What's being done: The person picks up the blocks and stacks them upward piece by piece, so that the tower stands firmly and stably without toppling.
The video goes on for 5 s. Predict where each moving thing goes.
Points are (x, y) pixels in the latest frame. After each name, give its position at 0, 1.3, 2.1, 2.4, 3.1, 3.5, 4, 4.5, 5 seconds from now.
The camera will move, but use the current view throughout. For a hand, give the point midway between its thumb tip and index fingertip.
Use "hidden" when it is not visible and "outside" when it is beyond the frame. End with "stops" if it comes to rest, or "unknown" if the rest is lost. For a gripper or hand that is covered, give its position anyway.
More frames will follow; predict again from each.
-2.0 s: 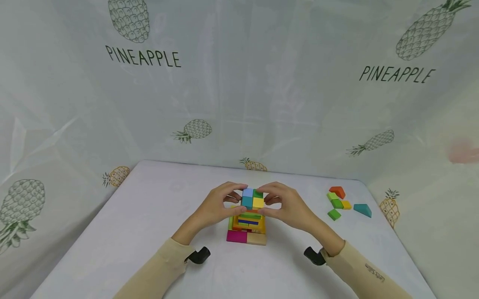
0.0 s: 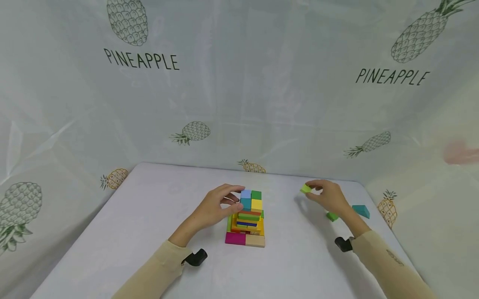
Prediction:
light green square block: (305, 189) (247, 191) stops
green square block: (334, 204) (334, 204) (334, 204) (334, 204) (330, 205) (325, 199) (274, 192) (257, 194) (258, 193)
right hand: (310, 192) (249, 192) (320, 194) (338, 206) (335, 207) (326, 201) (275, 194) (257, 195) (259, 194)

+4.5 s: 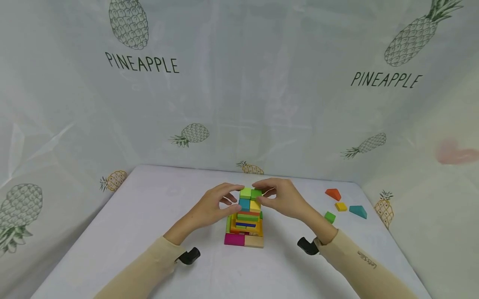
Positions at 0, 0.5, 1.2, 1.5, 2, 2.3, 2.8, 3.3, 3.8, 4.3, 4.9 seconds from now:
green square block: (330, 217) (330, 217) (329, 215) (327, 216) (290, 199) (263, 201) (251, 203) (247, 202) stops
right hand: (256, 196) (257, 194) (333, 218) (332, 220) (294, 204) (264, 205) (251, 210) (250, 210) (250, 207) (331, 196) (342, 209)

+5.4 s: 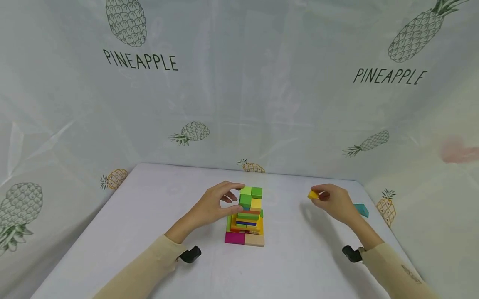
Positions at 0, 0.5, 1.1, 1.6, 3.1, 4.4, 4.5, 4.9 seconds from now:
yellow square block: (314, 195) (266, 200) (257, 200) stops
right hand: (316, 198) (265, 205) (258, 200) stops

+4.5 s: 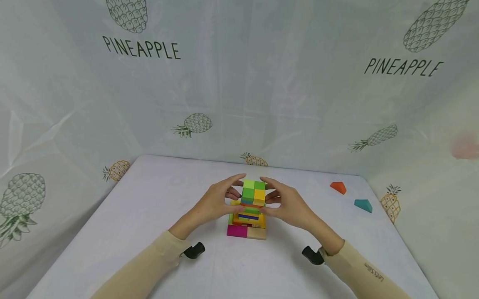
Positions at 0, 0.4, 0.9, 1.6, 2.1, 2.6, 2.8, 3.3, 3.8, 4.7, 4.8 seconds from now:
left hand: (246, 195) (247, 194) (248, 193) (247, 194) (245, 201) (246, 202) (247, 202) (246, 202) (242, 207) stops
right hand: (261, 197) (261, 197) (261, 197) (262, 196) (260, 204) (260, 205) (260, 205) (260, 204) (262, 208) stops

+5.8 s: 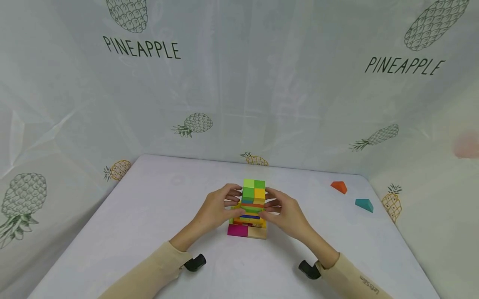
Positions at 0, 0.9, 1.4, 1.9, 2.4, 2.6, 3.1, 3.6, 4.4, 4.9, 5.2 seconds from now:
orange triangular block: (339, 186) (339, 186) (339, 186) (339, 186) (337, 186) (335, 187) (285, 169) (255, 180) stops
left hand: (245, 202) (245, 201) (244, 197) (247, 191) stops
right hand: (263, 204) (263, 203) (284, 197) (341, 183) (345, 189) (342, 188) (293, 171) (260, 182) (264, 180) (348, 190) (370, 202)

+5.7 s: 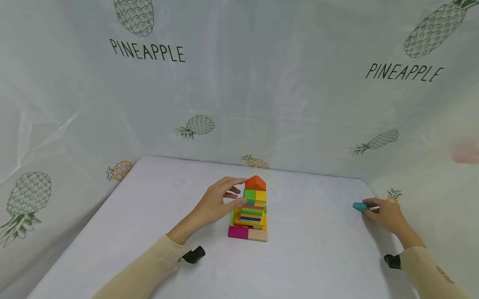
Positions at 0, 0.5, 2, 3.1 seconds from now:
teal triangular block: (361, 207) (344, 198) (255, 193) (255, 192)
right hand: (370, 210) (351, 201) (261, 195) (260, 195)

